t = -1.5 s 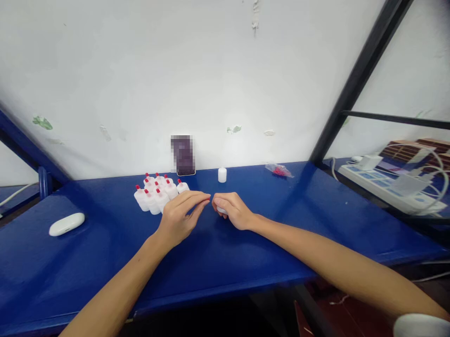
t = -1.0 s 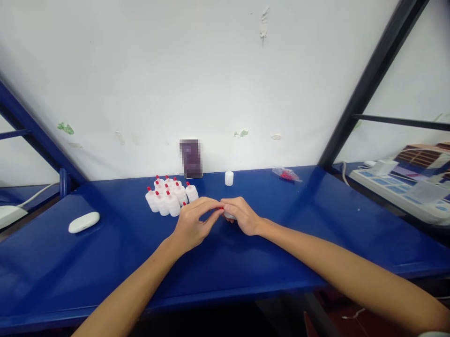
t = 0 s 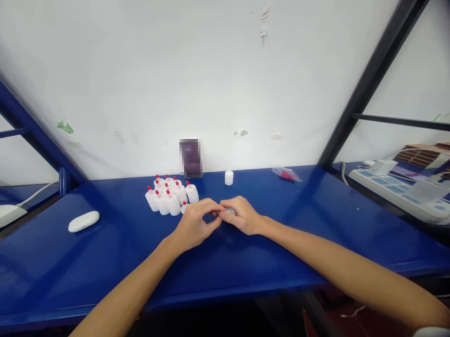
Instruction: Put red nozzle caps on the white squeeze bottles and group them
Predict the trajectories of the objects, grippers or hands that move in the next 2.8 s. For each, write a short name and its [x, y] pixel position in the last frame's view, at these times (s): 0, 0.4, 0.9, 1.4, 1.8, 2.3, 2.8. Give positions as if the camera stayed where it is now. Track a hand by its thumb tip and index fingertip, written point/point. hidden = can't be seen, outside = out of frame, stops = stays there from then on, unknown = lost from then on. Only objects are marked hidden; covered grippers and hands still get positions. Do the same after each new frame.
white nozzle lid: hidden hidden [219, 209] [213, 207] [209, 205] [204, 203] [204, 203]
left hand: [221, 215]/[225, 215] [222, 213]/[227, 214] [213, 205]/[215, 205] [171, 186]/[169, 186] [185, 194]/[186, 191] [187, 197]/[186, 196] [177, 187]/[177, 193]
right hand: [218, 213]/[224, 219] [218, 211]/[227, 218] [224, 203]/[226, 215] [222, 204]/[224, 216] [222, 205]/[224, 216] [220, 207]/[224, 217] [221, 204]/[216, 195]

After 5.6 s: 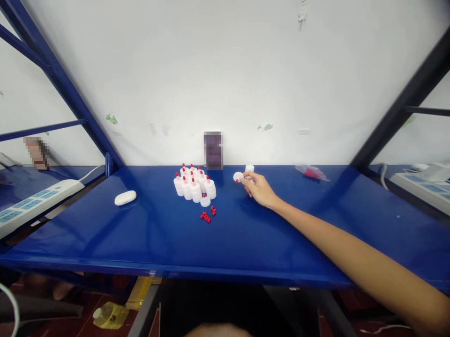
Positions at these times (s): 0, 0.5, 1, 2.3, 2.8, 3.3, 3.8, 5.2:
white nozzle lid: [238, 177] [234, 187] [207, 193] hidden hidden hidden hidden hidden
red nozzle cap: [238, 182] [228, 192] [205, 191] hidden hidden hidden hidden hidden
red nozzle cap: hidden hidden hidden hidden hidden hidden [237, 193] [204, 188]
right hand: [240, 178]/[239, 180] [235, 185]/[235, 191] [210, 189]/[219, 202] [235, 191]/[231, 207] [233, 192]/[230, 208] [233, 190]/[230, 207] [239, 188]/[242, 205] [229, 207]/[231, 211]

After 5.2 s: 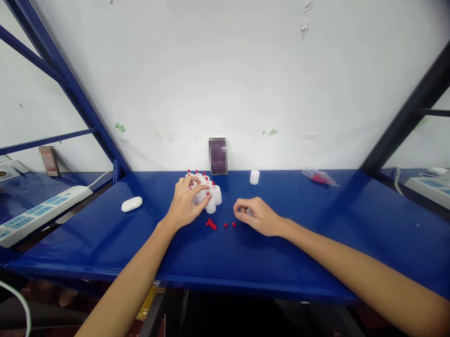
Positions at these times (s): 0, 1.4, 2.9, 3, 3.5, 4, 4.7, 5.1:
short stack of white nozzle lids: [243, 211] hidden hidden hidden hidden hidden [252, 220] [275, 179]
white nozzle lid: hidden hidden hidden hidden hidden hidden [237, 206] [210, 199]
red nozzle cap: [226, 225] [228, 207] hidden hidden hidden hidden [229, 206] [205, 190]
left hand: [209, 196]/[209, 190] [226, 210]/[230, 211] [234, 221]/[238, 219] [235, 229]/[240, 223] [339, 336]/[331, 285] outside [231, 205]/[233, 204] [207, 192]/[207, 186]
right hand: [235, 215]/[237, 218] [238, 207]/[233, 211] [249, 202]/[241, 200] [251, 199]/[245, 198] [250, 199]/[245, 200] [245, 201]/[243, 209] [241, 206]/[233, 206] [270, 169]/[265, 170]

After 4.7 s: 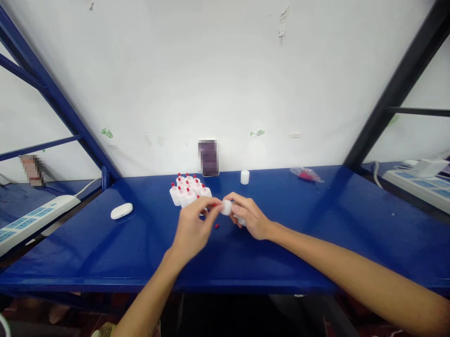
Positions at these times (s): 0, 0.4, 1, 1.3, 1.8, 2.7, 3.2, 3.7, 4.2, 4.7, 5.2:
short stack of white nozzle lids: [240, 220] [263, 179] [246, 163] hidden hidden hidden hidden hidden hidden hidden hidden
stack of white nozzle lids: [245, 177] [245, 177] [245, 177] [243, 178] [245, 199] [236, 235] [242, 236] [243, 227] [241, 230] [239, 232] [237, 234]
white nozzle lid: [226, 207] [200, 201] [199, 200] [199, 200] [199, 200] [199, 200] [199, 200] hidden hidden hidden hidden
white nozzle lid: hidden hidden hidden hidden hidden [233, 225] [231, 224] [230, 223] [223, 213] [213, 209] [213, 209]
red nozzle cap: [218, 208] [195, 193] [196, 193] [196, 193] [196, 193] [196, 193] [196, 193] [196, 193] [196, 193] hidden hidden
red nozzle cap: [217, 226] [217, 226] [217, 226] [217, 226] [221, 223] [231, 217] [230, 217] [229, 217] [224, 208] [213, 203] [213, 203]
left hand: [220, 207]/[222, 206] [197, 195]/[197, 188] [194, 203]/[199, 198] [193, 214]/[197, 213] [217, 226]/[218, 219] [232, 219]/[233, 217] [237, 223]/[238, 223] [227, 221]/[231, 217] [209, 212]/[211, 209] [216, 217]/[221, 206] [217, 230]/[224, 229]
right hand: [230, 207]/[223, 207] [257, 169]/[253, 170] [247, 156]/[241, 156] [241, 166]/[237, 165] [240, 189]/[240, 192] [232, 211]/[230, 236] [230, 221]/[235, 239] [227, 238]/[225, 225] [224, 219]/[227, 209] [224, 228]/[223, 223] [226, 243]/[222, 245]

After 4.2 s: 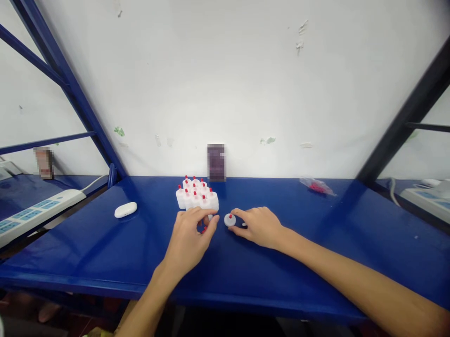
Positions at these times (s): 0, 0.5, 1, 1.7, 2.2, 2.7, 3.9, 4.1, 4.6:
stack of white nozzle lids: [249, 240] [247, 243] [245, 245] [253, 228] [249, 239] [246, 237] hidden hidden hidden
white nozzle lid: [230, 220] [221, 216] stops
white nozzle lid: hidden hidden hidden hidden hidden hidden hidden [247, 242] [221, 211]
red nozzle cap: [231, 215] [220, 209] [220, 209] [220, 209] [220, 209] [220, 209] [220, 209] [220, 209] hidden
red nozzle cap: hidden hidden hidden hidden hidden [205, 233] [233, 241] [240, 242] [230, 224]
left hand: [217, 218]/[218, 215] [224, 224]/[229, 213] [224, 238]/[232, 238] [141, 207]/[136, 191] [195, 228]/[200, 223] [203, 235]/[211, 233] [244, 251]/[247, 253] [240, 243]/[241, 243] [221, 204]/[223, 202]
right hand: [230, 226]/[233, 216] [230, 237]/[229, 231] [232, 254]/[228, 255] [238, 229]/[236, 238] [237, 227]/[234, 235] [231, 237]/[231, 240] [235, 252]/[251, 259] [236, 246]/[237, 248] [237, 222]/[233, 224]

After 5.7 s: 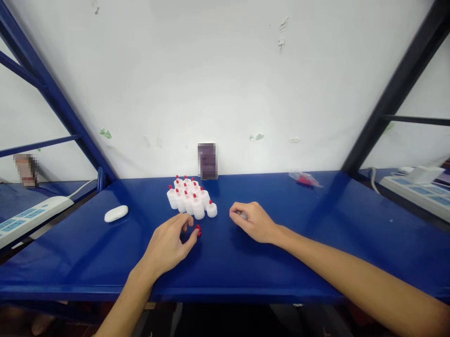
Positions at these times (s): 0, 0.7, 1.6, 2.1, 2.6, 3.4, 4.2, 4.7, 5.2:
stack of white nozzle lids: [243, 215] [241, 218] [237, 220] [236, 235] hidden hidden [233, 220] [235, 232] [238, 238]
red nozzle cap: hidden hidden hidden [222, 231] [216, 215] [208, 193] [208, 198] stops
red nozzle cap: hidden hidden hidden hidden hidden hidden [197, 229] [217, 223] hidden
left hand: [195, 229]/[191, 228] [195, 229]/[189, 231] [199, 237]/[200, 239] [221, 235]/[223, 233] [224, 240]/[232, 233] [207, 193]/[210, 192] [196, 231]/[198, 230] [216, 227]/[216, 225] [236, 230]/[237, 231]
right hand: [231, 214]/[232, 220] [230, 217]/[231, 223] [226, 222]/[223, 227] [227, 224]/[235, 243] [223, 238]/[231, 248] [230, 212]/[225, 212] [228, 220]/[223, 227] [231, 216]/[224, 234] [232, 227]/[233, 244]

